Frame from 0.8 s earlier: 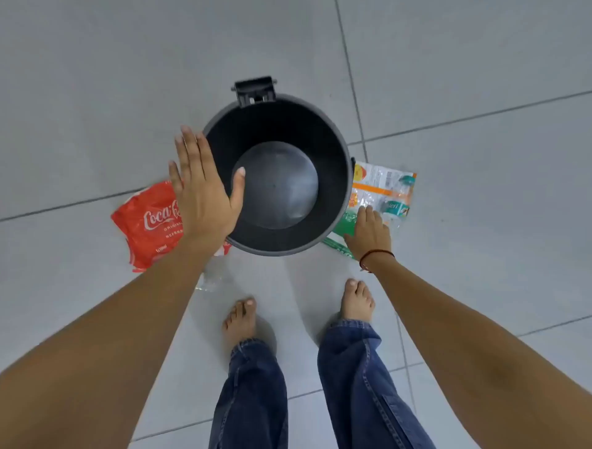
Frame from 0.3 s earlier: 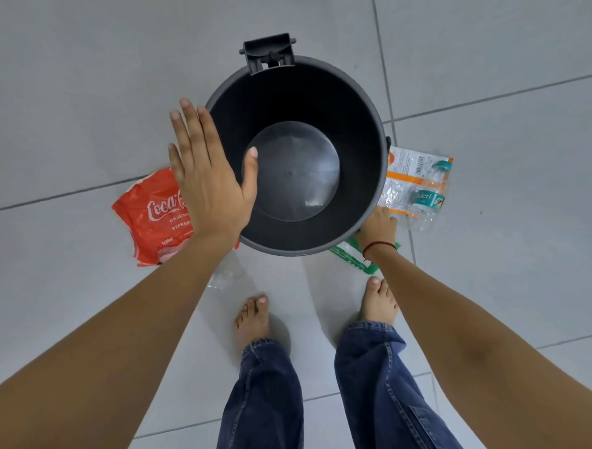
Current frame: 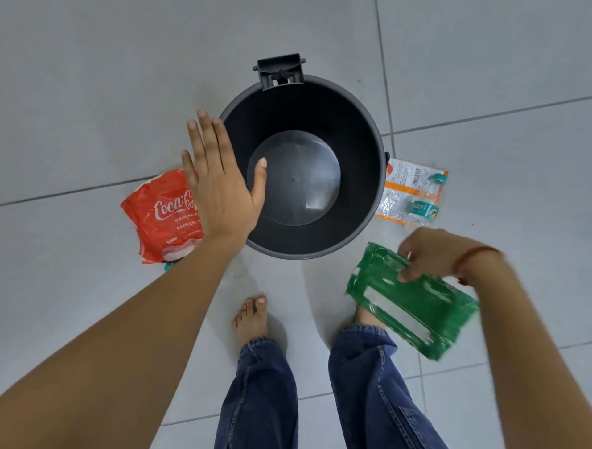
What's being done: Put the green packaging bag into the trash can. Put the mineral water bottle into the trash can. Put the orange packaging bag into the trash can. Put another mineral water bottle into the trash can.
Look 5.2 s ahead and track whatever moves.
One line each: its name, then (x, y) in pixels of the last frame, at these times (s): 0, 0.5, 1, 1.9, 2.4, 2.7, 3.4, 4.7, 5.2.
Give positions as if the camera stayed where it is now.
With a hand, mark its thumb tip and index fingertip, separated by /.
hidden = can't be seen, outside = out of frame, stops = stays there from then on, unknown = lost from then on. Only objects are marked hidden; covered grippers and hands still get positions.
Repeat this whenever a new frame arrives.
green packaging bag: (411, 301) (293, 160) (293, 160) (293, 160) (293, 160) (293, 160) hidden hidden hidden
clear water bottle with teal label: (425, 208) (425, 208) (405, 199) (287, 177) (287, 177) (287, 177) hidden hidden hidden
orange and white packaging bag: (408, 190) (408, 190) (408, 190) (408, 190) (390, 218) (456, 91) (300, 184) stops
clear water bottle with teal label: (170, 267) (170, 267) (170, 267) (170, 267) (170, 267) (170, 267) (170, 267) (276, 173) (258, 159)
red Coca-Cola packaging bag: (166, 216) (166, 216) (166, 216) (166, 216) (166, 216) (166, 216) (166, 216) (166, 216) (182, 214)
left hand: (260, 155)/(211, 119) (258, 157)/(211, 122) (258, 159)/(209, 122) (258, 161)/(211, 122) (258, 158)/(211, 122) (257, 157)/(212, 122) (247, 156)/(208, 122) (205, 153)/(180, 141) (231, 250)/(198, 215)
right hand: (392, 279)/(398, 275) (362, 82)/(363, 82) (387, 204)/(418, 189) (396, 119)/(412, 99) (392, 182)/(390, 187) (482, 98)/(473, 119) (327, 133)/(352, 97) (336, 144)/(359, 103) (335, 144)/(360, 102)

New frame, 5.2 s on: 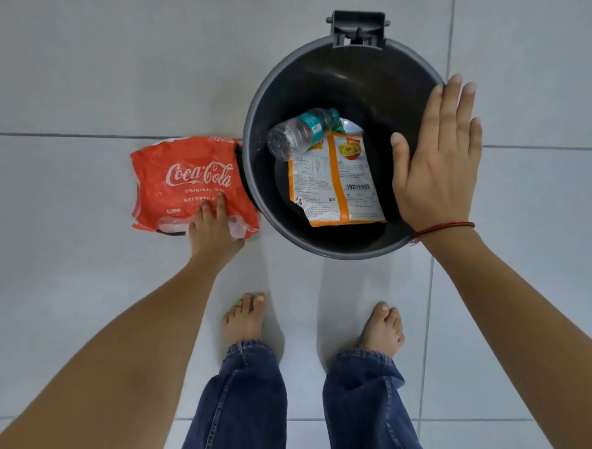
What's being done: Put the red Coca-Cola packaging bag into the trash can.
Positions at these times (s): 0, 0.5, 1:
red Coca-Cola packaging bag: (193, 185) (170, 112) (307, 146)
left hand: (239, 236)/(212, 190) (229, 202)/(209, 185) (368, 181)/(351, 146)
right hand: (403, 128)/(446, 83) (414, 127)/(445, 86) (418, 128)/(449, 89)

